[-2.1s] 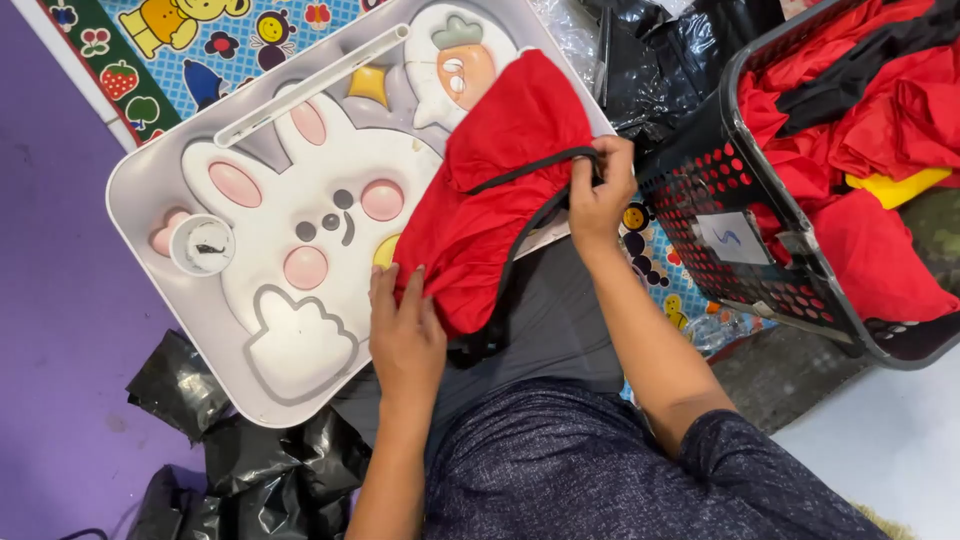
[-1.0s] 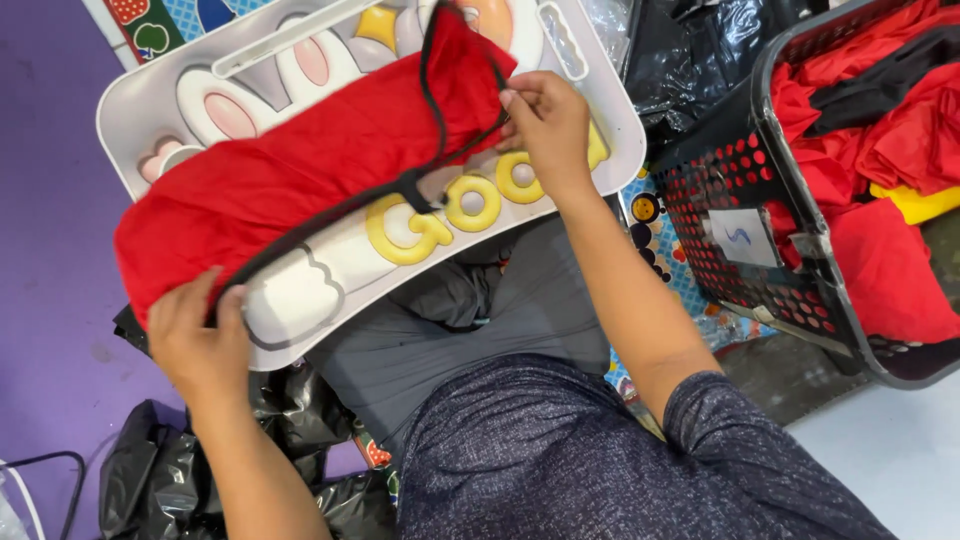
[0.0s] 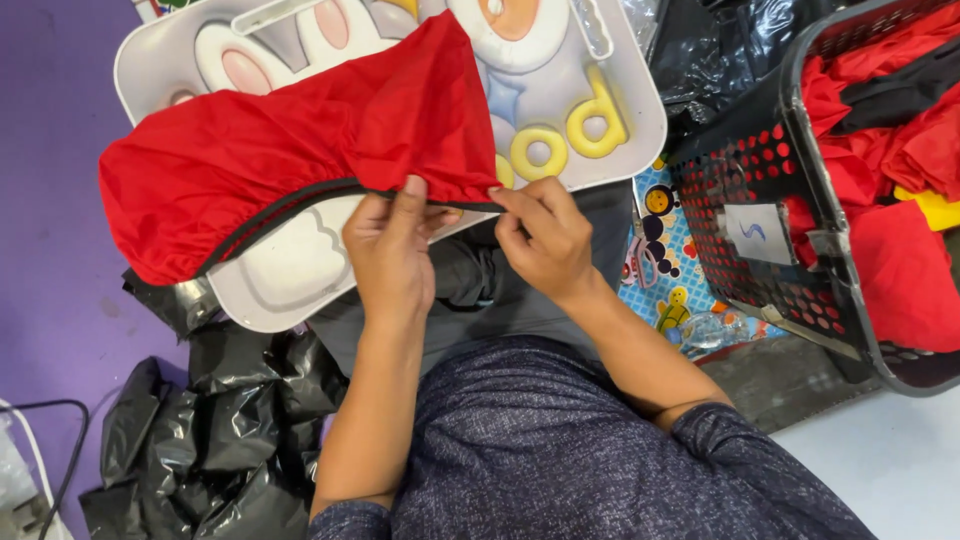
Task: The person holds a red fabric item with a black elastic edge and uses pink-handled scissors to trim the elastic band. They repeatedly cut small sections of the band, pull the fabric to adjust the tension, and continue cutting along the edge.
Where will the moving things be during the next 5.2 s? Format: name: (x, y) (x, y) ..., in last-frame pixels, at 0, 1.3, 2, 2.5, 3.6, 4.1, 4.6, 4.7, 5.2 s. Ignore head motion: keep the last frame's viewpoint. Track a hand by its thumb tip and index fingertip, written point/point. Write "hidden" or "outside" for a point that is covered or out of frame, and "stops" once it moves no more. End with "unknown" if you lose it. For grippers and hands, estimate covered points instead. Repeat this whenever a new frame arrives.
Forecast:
red fabric cover with black elastic edge: (307, 158) (293, 187) (315, 199) (309, 199) (354, 233) (340, 249) (346, 259) stops
left hand: (414, 182)/(415, 197) (401, 242)/(355, 222) (317, 225)/(328, 270) (314, 228)/(336, 228) (285, 236)/(294, 285) (374, 252)/(354, 249) (374, 241)/(390, 273) (373, 239)/(384, 250) (391, 230)/(420, 241)
right hand: (512, 199)/(491, 194) (471, 217)/(466, 214) (530, 172)/(523, 186) (537, 178)/(534, 189) (600, 138)/(602, 156) (525, 192)/(526, 154) (451, 238)/(445, 242) (459, 236)/(455, 244) (442, 242)/(439, 244)

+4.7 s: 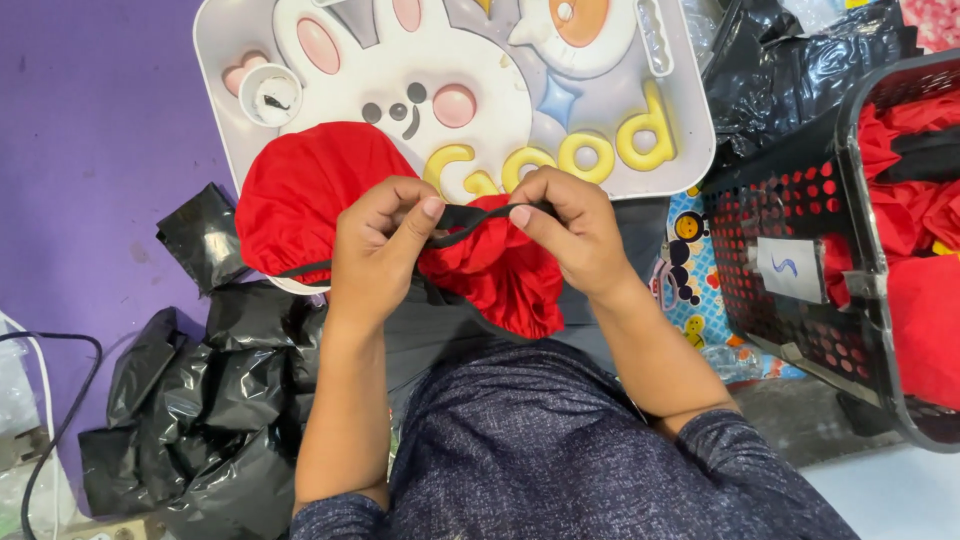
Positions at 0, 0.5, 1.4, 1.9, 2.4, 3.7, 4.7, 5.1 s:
red fabric cover with black elastic edge: (402, 222) (406, 222) (445, 220) (454, 228) (451, 228) (480, 250) (479, 257) (436, 228)
pink-handled scissors: (658, 270) (658, 270) (658, 270) (658, 270) (682, 268) (548, 362) (466, 390) (439, 397)
left hand: (435, 198)/(443, 211) (453, 193)/(476, 210) (420, 173)/(451, 178) (399, 169)/(441, 167) (403, 169)/(421, 164) (451, 207)/(479, 209) (455, 210)/(483, 216) (462, 204)/(490, 218)
right hand: (516, 210)/(510, 218) (499, 213)/(494, 215) (546, 202)/(540, 188) (662, 272)/(678, 270) (653, 287)/(676, 283) (554, 321)/(591, 281) (558, 326)/(573, 291) (563, 326)/(603, 284)

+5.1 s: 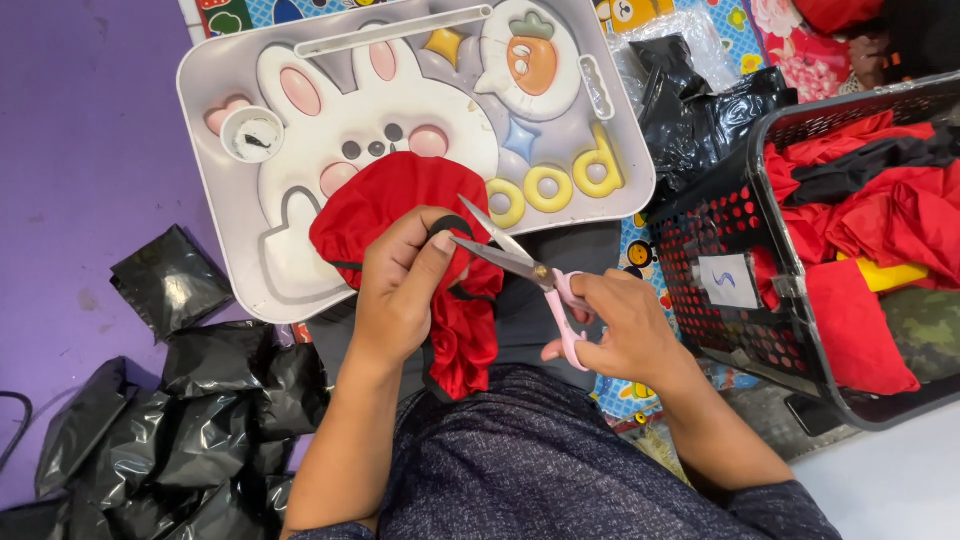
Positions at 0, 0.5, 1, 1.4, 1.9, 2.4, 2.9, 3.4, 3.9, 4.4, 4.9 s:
red fabric cover with black elastic edge: (427, 255) (416, 259) (411, 259) (423, 261) (429, 265) (438, 271) (460, 286) (464, 286) (438, 267) (426, 265) (422, 264)
pink-handled scissors: (542, 274) (529, 279) (536, 267) (543, 271) (531, 267) (548, 255) (525, 270) (565, 259) (570, 263) (558, 271) (562, 269)
left hand: (451, 233)/(473, 245) (449, 246)/(472, 258) (452, 243)/(472, 264) (442, 232)/(455, 242) (444, 234)/(464, 242) (417, 221)/(438, 230) (423, 229)/(450, 232) (425, 228)/(448, 240) (437, 233)/(457, 241) (446, 236)/(470, 246) (450, 240)/(471, 250)
right hand: (535, 345)/(566, 304) (548, 343)/(565, 315) (550, 334)/(561, 311) (544, 346)/(566, 308) (544, 336)/(563, 307) (544, 334)/(563, 303) (532, 336)/(557, 311) (541, 330)/(565, 303) (557, 324)/(579, 301) (555, 324)/(576, 306) (552, 331)/(574, 314)

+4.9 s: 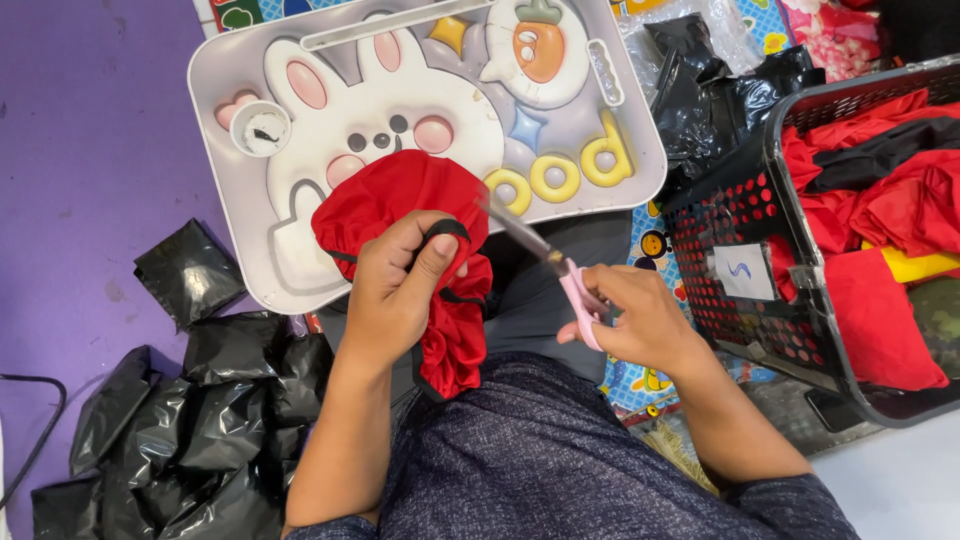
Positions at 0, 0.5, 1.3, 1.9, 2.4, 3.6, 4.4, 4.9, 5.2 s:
red fabric cover with black elastic edge: (425, 255) (408, 259) (413, 263) (420, 266) (425, 269) (467, 283) (418, 264) stops
pink-handled scissors: (557, 261) (554, 262) (580, 238) (545, 262) (569, 246) (553, 259) (546, 260) (537, 263) (537, 258)
left hand: (452, 231)/(475, 241) (450, 236)/(471, 246) (455, 240)/(476, 250) (465, 248)/(488, 258) (453, 241)/(475, 257) (442, 242)/(459, 247) (447, 235)/(467, 243) stops
right hand: (561, 323)/(583, 305) (563, 317)/(593, 296) (568, 307)/(590, 284) (551, 315)/(579, 291) (553, 320)/(581, 294) (542, 328)/(571, 304) (568, 308)/(582, 286) (562, 306)/(574, 293) (564, 295)/(575, 289)

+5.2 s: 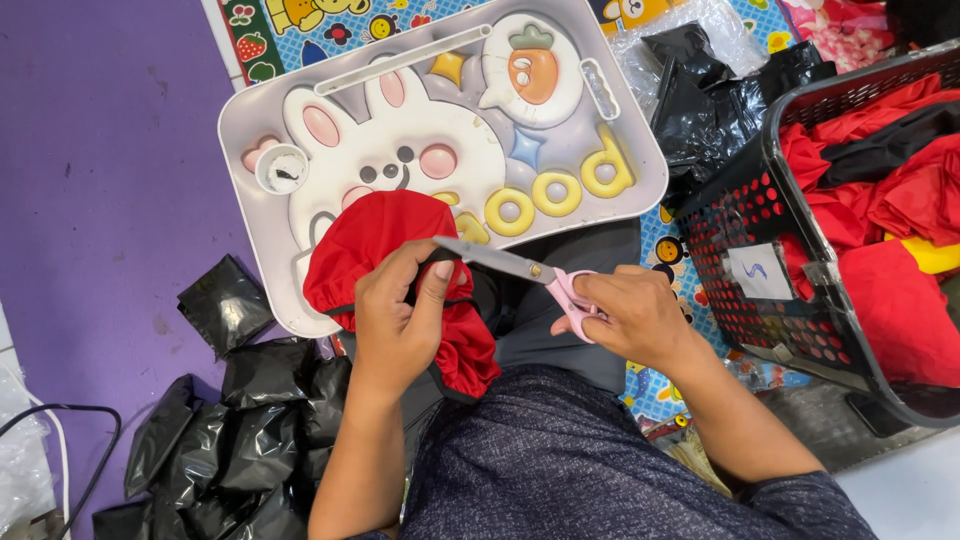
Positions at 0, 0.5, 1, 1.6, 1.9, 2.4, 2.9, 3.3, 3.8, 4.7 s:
red fabric cover with black elastic edge: (413, 282) (424, 288) (449, 294) (459, 301) (461, 301) (462, 303) (443, 295) (427, 287) (452, 300) (459, 303)
pink-handled scissors: (538, 272) (534, 282) (534, 292) (532, 289) (539, 280) (537, 289) (547, 285) (552, 271) (542, 296) (553, 279)
left hand: (441, 260)/(459, 262) (442, 262)/(462, 269) (427, 263)/(447, 262) (432, 261)/(448, 256) (431, 263)/(447, 265) (432, 266)/(452, 262) (444, 263)/(465, 266) (447, 264)/(468, 273) (428, 270)/(444, 267) (429, 267)/(444, 275)
right hand: (567, 307)/(577, 300) (556, 324)/(570, 310) (547, 338)/(568, 322) (545, 330)/(571, 321) (545, 333)/(575, 321) (553, 328)/(574, 322) (569, 325)/(588, 313) (577, 310)/(590, 300) (562, 332)/(577, 322) (571, 316)/(585, 310)

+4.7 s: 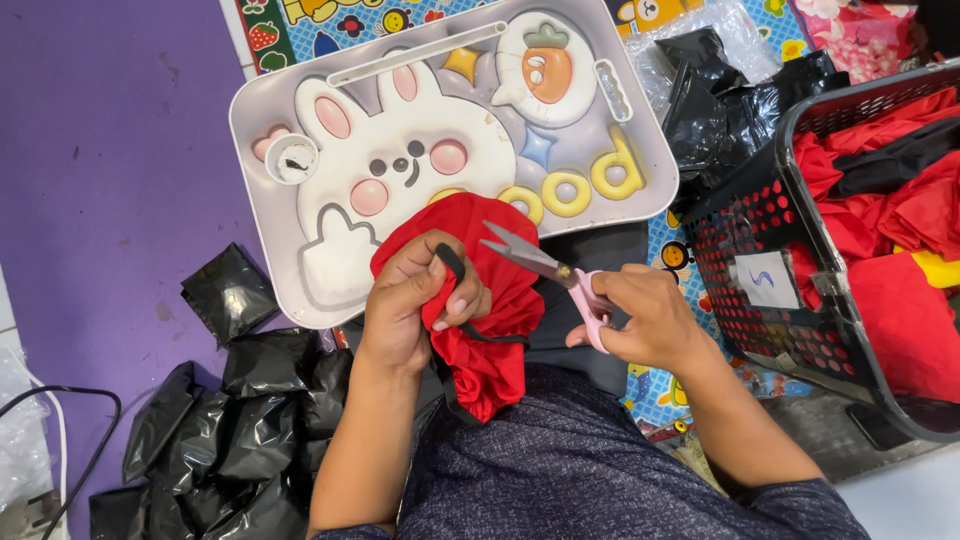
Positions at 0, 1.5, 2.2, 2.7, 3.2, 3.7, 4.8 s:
red fabric cover with black elastic edge: (471, 294) (425, 274) (433, 275) (457, 271) (458, 153) (429, 203) (419, 222)
pink-handled scissors: (564, 274) (553, 262) (572, 258) (739, 211) (665, 316) (659, 304) (659, 304)
left hand: (443, 257)/(457, 265) (458, 257)/(481, 258) (463, 258)/(484, 260) (444, 245)/(455, 250) (393, 131)/(376, 128) (440, 199)/(458, 199) (436, 221)/(446, 235)
right hand: (581, 312)/(596, 307) (584, 310)/(605, 291) (591, 310)/(601, 300) (671, 257)/(683, 254) (656, 365)/(657, 367) (666, 291)/(668, 295) (540, 190)/(535, 205)

